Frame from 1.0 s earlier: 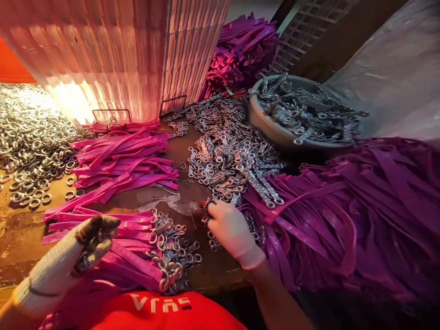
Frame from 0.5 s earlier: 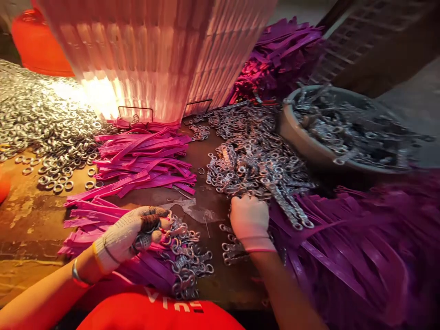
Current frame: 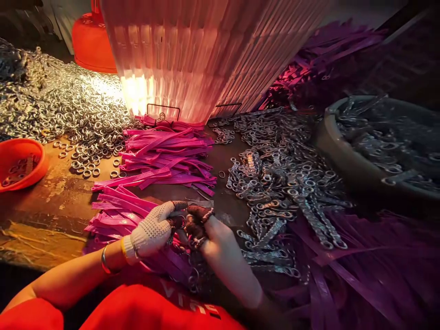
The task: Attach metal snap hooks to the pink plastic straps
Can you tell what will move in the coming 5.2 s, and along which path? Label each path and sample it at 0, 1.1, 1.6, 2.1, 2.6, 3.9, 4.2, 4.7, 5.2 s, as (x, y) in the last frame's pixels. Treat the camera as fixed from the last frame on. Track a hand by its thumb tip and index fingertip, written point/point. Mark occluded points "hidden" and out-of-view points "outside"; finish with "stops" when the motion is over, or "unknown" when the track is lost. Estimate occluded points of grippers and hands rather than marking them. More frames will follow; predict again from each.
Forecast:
metal snap hook: (187, 229) (185, 219) (192, 206) (187, 212) (186, 224) (189, 230) hidden hidden hidden
pink plastic strap: hidden hidden (164, 166) (172, 193) (142, 197) (166, 223) hidden hidden hidden
metal snap hook: hidden hidden hidden hidden hidden hidden (242, 187) (211, 210) (187, 229)
left hand: (186, 219)/(193, 207) (181, 212)/(176, 225) (161, 174)/(167, 173) (175, 193)/(172, 200) (175, 231)/(178, 240) (155, 227)/(161, 228) (156, 194)/(168, 204) (177, 219)/(181, 206) (186, 231)/(180, 232)
right hand: (197, 226)/(187, 210) (186, 233)/(186, 236) (193, 211)/(184, 204) (199, 222)/(184, 206) (199, 236)/(191, 236) (189, 247)/(192, 244) (250, 197)/(244, 196) (219, 214)/(208, 205) (185, 229)/(179, 217)

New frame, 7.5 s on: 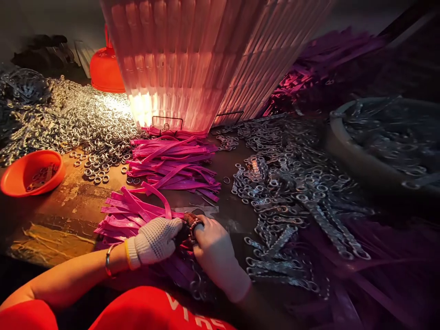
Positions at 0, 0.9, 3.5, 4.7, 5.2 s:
metal snap hook: (188, 225) (190, 235) hidden hidden hidden
pink plastic strap: (161, 198) (161, 221) hidden hidden hidden
metal snap hook: hidden hidden (193, 213) (200, 218) (180, 228)
pink plastic strap: hidden hidden (179, 150) (183, 222) (187, 229)
left hand: (174, 237)/(182, 237) (142, 217)/(150, 218) (186, 153)/(186, 150) (183, 226)/(184, 226) (173, 227)/(174, 233)
right hand: (203, 237)/(191, 230) (196, 244)/(194, 240) (195, 218)/(191, 226) (205, 223)/(190, 214) (189, 215)/(183, 227)

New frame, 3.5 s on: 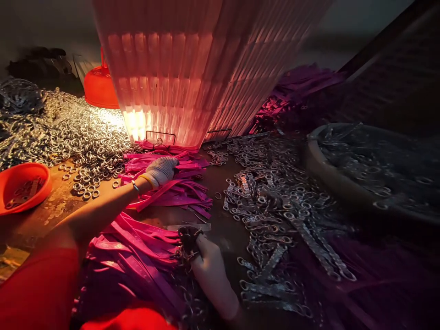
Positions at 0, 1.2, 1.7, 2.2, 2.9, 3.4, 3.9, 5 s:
metal snap hook: (186, 235) (193, 239) (172, 253) (182, 264) (173, 233) (182, 233) (178, 232) hidden
pink plastic strap: (172, 166) (175, 246) (179, 254) (164, 259) (175, 212) hidden hidden hidden
pink plastic strap: hidden hidden hidden hidden hidden (169, 221) (149, 210) (148, 238)
left hand: (179, 169)/(178, 166) (175, 250)/(176, 249) (164, 252)/(166, 257) (154, 203)/(147, 214) (168, 225)/(178, 224) (176, 220)/(177, 233) (170, 246)/(169, 249) (125, 205)/(138, 196)
right hand: (187, 240)/(183, 248) (197, 245)/(182, 235) (181, 240)/(175, 252) (175, 265)/(166, 254) (178, 247)/(170, 247) (196, 248)/(179, 229) (190, 246)/(183, 245) (220, 239)/(214, 231)

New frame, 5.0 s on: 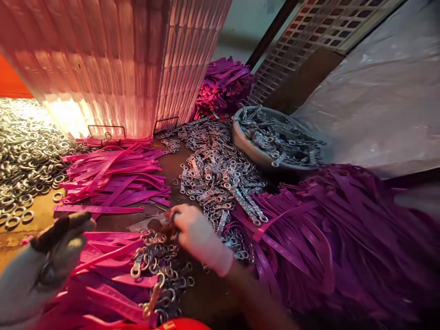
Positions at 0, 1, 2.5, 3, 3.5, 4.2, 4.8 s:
metal snap hook: hidden (139, 234) (154, 226) (154, 215) (141, 227) (137, 244) (152, 253)
pink plastic strap: hidden hidden hidden (132, 200) (102, 208) (103, 233) (112, 246)
left hand: (66, 227)/(82, 211) (135, 235)/(137, 226) unknown
right hand: (179, 227)/(174, 221) (147, 243)/(135, 223) (155, 237)/(151, 242) (163, 228)/(151, 222) (145, 236)/(143, 239) (151, 249)/(145, 243) (156, 257)/(159, 251)

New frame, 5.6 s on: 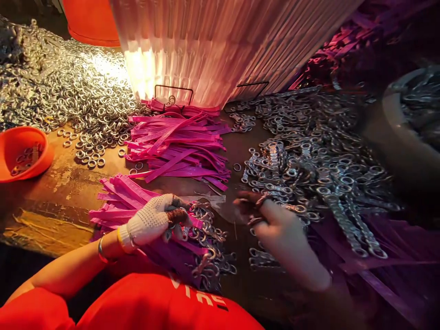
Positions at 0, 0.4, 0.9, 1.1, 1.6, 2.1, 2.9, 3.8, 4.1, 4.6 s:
metal snap hook: (242, 202) (195, 220) (206, 218) (203, 218) (218, 244) (198, 214) (236, 196) (214, 214) (202, 225) (178, 249)
pink plastic strap: hidden hidden hidden hidden hidden hidden (205, 170) (227, 298) (220, 252) (201, 316)
small metal ring: (173, 217) (180, 222) (195, 229) (197, 230) hidden hidden hidden hidden hidden hidden
left hand: (189, 214)/(188, 212) (190, 229)/(198, 205) (199, 222)/(193, 230) (203, 229)/(191, 240) (166, 197)/(171, 195) (196, 216)/(189, 225) (207, 178)/(212, 179) (219, 269)/(224, 277) (188, 222)/(195, 226) (178, 193)/(182, 190)
right hand: (249, 212)/(234, 199) (191, 227)/(180, 208) (205, 225)/(199, 206) (207, 226)/(199, 207) (210, 238)/(197, 225) (202, 226)/(188, 207) (237, 202)/(226, 201) unknown

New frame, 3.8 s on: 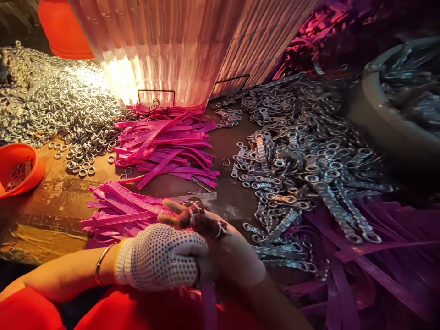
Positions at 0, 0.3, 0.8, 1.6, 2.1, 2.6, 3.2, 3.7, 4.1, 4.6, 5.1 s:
metal snap hook: (194, 215) (178, 227) (161, 252) (180, 221) (182, 219) (192, 230) hidden hidden hidden hidden hidden
pink plastic strap: (208, 298) (197, 252) (181, 317) (168, 270) (170, 271) (148, 217) hidden hidden hidden hidden hidden
metal snap hook: hidden hidden hidden hidden hidden hidden (273, 170) (187, 223) (184, 220) (188, 212) (189, 212)
small metal ring: hidden hidden hidden hidden hidden hidden (164, 215) (173, 224) (179, 221) hidden hidden
left hand: (199, 269)/(207, 277) (169, 224)/(179, 227) (156, 197)/(163, 193) (173, 226)/(178, 231) (170, 228)/(168, 238) (120, 221)/(132, 216) (170, 214)/(176, 209) (174, 213)/(171, 226) (179, 215)/(170, 226) (159, 139)/(155, 134) (166, 139)/(165, 135)

